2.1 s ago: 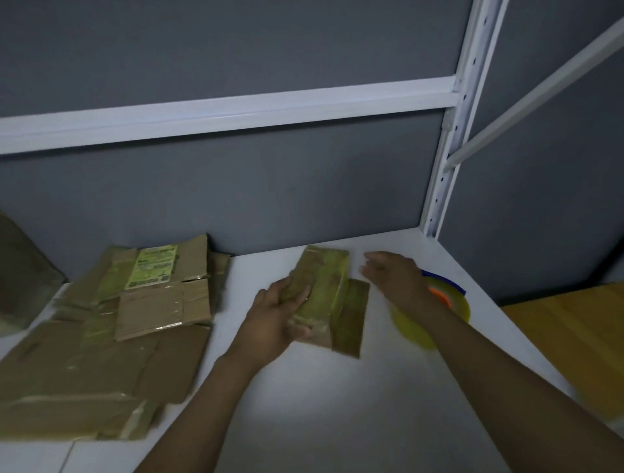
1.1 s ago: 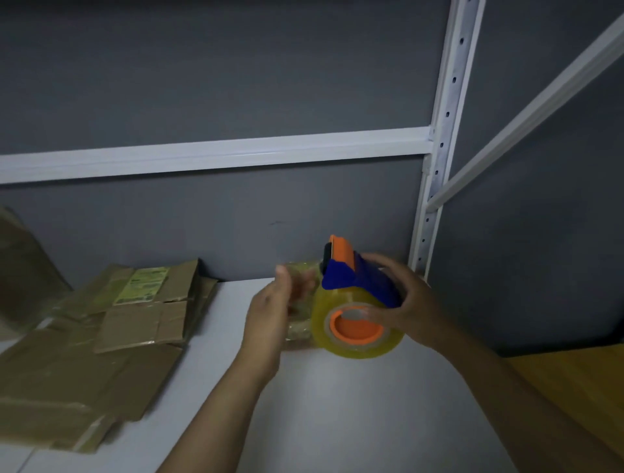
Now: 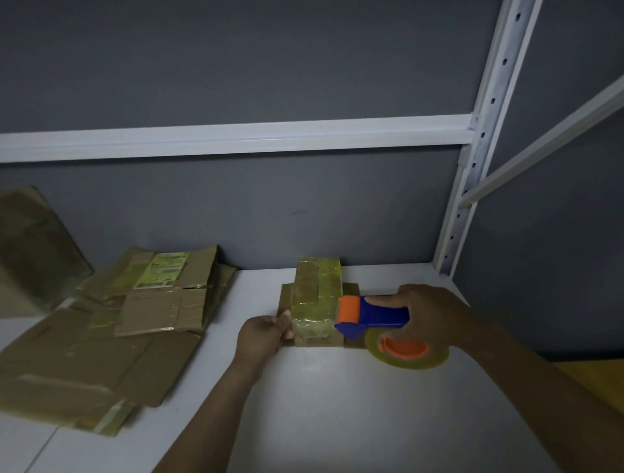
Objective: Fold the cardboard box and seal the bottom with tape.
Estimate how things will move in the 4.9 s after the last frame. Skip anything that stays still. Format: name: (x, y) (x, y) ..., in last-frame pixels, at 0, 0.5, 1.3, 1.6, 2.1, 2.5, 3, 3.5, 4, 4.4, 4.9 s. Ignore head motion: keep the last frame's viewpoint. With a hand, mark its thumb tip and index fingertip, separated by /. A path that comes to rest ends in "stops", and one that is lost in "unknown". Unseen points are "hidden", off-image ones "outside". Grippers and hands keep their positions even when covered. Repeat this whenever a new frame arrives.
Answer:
small cardboard box with yellowish tape: (318, 301) (314, 295) (312, 295) (318, 293) (315, 293) (311, 294) (307, 295) (306, 292) (305, 292) (304, 295) (302, 313)
blue and orange tape dispenser with tape roll: (398, 331) (385, 328) (404, 335) (425, 342) (439, 346) stops
left hand: (287, 308)/(287, 331) (330, 350)/(316, 298) (327, 351)/(313, 298) (334, 335)/(319, 298) (321, 349)/(318, 295) (320, 349)/(318, 297) (277, 318)/(303, 288) (297, 327)/(303, 299) (302, 315)/(302, 301) (297, 319)/(304, 301) (294, 328)/(290, 272)
right hand: (381, 332)/(364, 287) (366, 328)/(351, 283) (375, 323)/(372, 306) (417, 320)/(414, 303) (337, 307)/(332, 315) (330, 315)/(325, 329) (333, 322)/(321, 292) (314, 327)/(318, 300) (320, 325)/(318, 312) (313, 320)/(316, 309) (307, 345)/(327, 310)

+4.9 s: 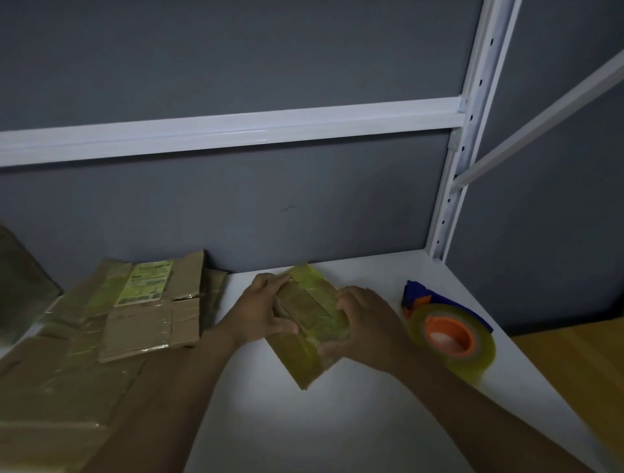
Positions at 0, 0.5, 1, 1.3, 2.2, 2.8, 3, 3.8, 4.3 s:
small cardboard box with yellowish tape: (310, 314) (324, 313) (333, 299) (333, 299) (333, 299) (333, 299) (333, 299) (313, 291) (311, 291)
blue and orange tape dispenser with tape roll: (449, 333) (449, 333) (439, 333) (433, 300) (441, 308) (429, 313) (420, 312) (426, 317) (408, 319)
left hand: (301, 330)/(289, 271) (317, 343)/(316, 317) (401, 327)/(379, 306) (408, 328)/(392, 287) (278, 298)/(278, 306) (301, 309)/(303, 328) (294, 300)/(274, 290) (331, 337)/(329, 290) (339, 339)/(329, 288)
right hand: (319, 347)/(334, 307) (361, 296)/(353, 269) (446, 323)/(452, 311) (441, 296)/(456, 265) (426, 310)/(406, 265) (411, 317)/(390, 278) (400, 315)/(379, 276) (408, 319)/(386, 278) (376, 305)/(370, 286)

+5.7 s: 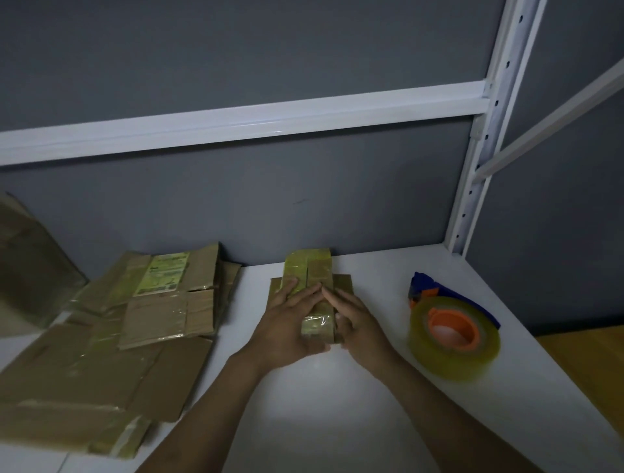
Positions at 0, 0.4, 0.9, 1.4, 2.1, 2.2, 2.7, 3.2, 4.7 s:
small cardboard box with yellowish tape: (310, 295) (307, 296) (306, 293) (305, 294) (310, 327) (315, 331) (316, 335) (317, 332) (313, 326)
left hand: (330, 350)/(324, 286) (270, 315)/(290, 294) (296, 333)/(293, 300) (296, 318)/(292, 299) (311, 327)/(292, 281) (323, 329)/(298, 303) (319, 349)/(272, 283) (310, 339)/(270, 307) (263, 300)/(253, 270)
right hand: (328, 303)/(319, 282) (334, 321)/(320, 284) (319, 330)/(318, 290) (314, 317)/(318, 303) (358, 301)/(339, 287) (336, 296)/(331, 277) (339, 307)/(357, 277) (354, 308)/(346, 319) (354, 330)/(349, 308)

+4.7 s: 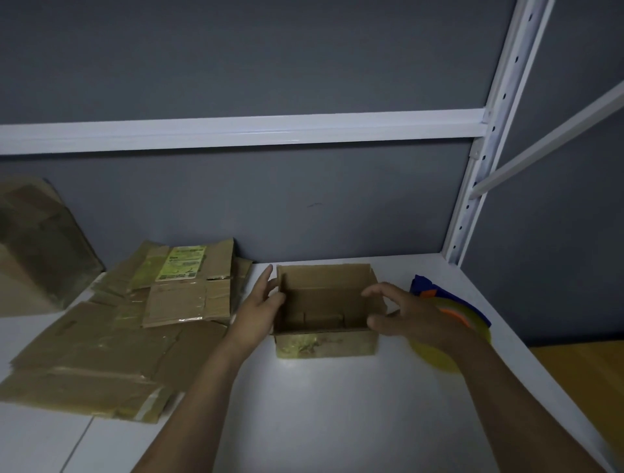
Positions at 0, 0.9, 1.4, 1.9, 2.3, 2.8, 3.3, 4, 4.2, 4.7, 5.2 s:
small cardboard box with yellowish tape: (326, 312) (308, 294) (129, 320) outside outside outside outside outside stops
small brown cardboard box with yellow label: (185, 283) (185, 283) (185, 283) (185, 283) (185, 283) (185, 283) (185, 283) (185, 283) (186, 281) (198, 286) (283, 258)
left hand: (281, 287)/(272, 261) (294, 333)/(253, 288) outside outside outside outside outside (106, 325)/(109, 294) (139, 317)/(140, 278) (152, 328)/(164, 282) (272, 224)/(260, 217)
right hand: (363, 316)/(359, 298) (366, 284)/(369, 282) (21, 377)/(55, 371) outside outside outside outside (164, 328)/(184, 296) (168, 321)/(189, 281) (210, 286)/(226, 285) (275, 245)/(278, 238)

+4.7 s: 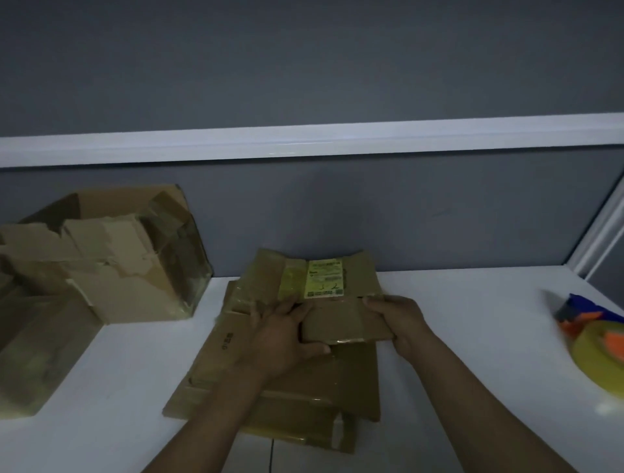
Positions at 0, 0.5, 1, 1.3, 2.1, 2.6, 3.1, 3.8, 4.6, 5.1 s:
blue and orange tape dispenser with tape roll: (599, 343) (599, 343) (599, 343) (599, 343) (599, 343) (599, 343) (599, 343) (608, 353) (577, 275) (591, 277)
small brown cardboard box with yellow label: (327, 297) (441, 274) (502, 301) (488, 297) (476, 307) (491, 322) (483, 334) (516, 333) (535, 335) (566, 332)
left hand: (331, 349)/(311, 295) (487, 246)/(431, 233) (498, 271)/(499, 284) (470, 269)/(458, 249) (456, 297)/(436, 257) (510, 296)/(473, 285) (466, 313)/(460, 297) (526, 322)/(487, 305) (528, 320)/(495, 304) (532, 235)/(535, 248)
right hand: (362, 302)/(368, 299) (471, 266)/(463, 257) (551, 278)/(540, 269) (548, 261)/(540, 239) (530, 290)/(514, 269) (508, 303)/(505, 281) (498, 299)/(480, 282) (590, 317)/(590, 288) (592, 268)/(601, 242) (599, 272)/(593, 231)

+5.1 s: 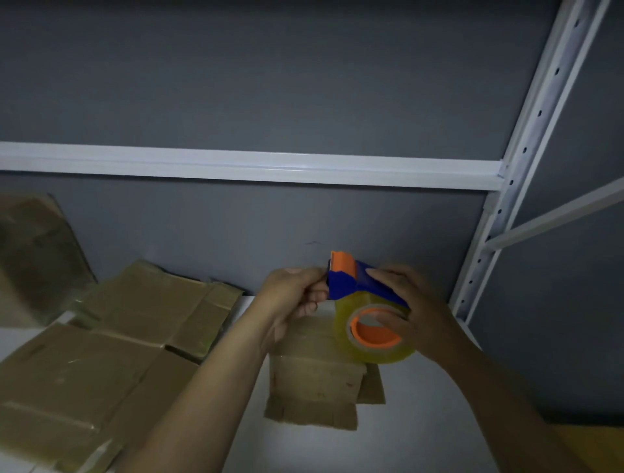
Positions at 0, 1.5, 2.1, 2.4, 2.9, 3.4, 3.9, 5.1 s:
blue and orange tape dispenser with tape roll: (372, 316) (344, 326) (343, 327) (350, 327) (380, 333) (392, 335) (433, 354) (441, 407)
small brown cardboard box with yellow label: (317, 369) (317, 369) (318, 374) (323, 370) (324, 370) (325, 364) (325, 358) (321, 357)
left hand: (324, 269)/(330, 282) (271, 320)/(277, 334) (282, 326)/(289, 315) (318, 371)/(304, 302) (304, 367)/(300, 306) (320, 371)/(313, 303) (314, 343)/(308, 313) (334, 366)/(322, 312)
right hand: (370, 312)/(370, 270) (343, 315)/(312, 294) (343, 319)/(316, 296) (332, 318)/(319, 298) (365, 320)/(344, 296) (354, 333)/(341, 305) (386, 339)/(372, 312) (376, 379)/(371, 362)

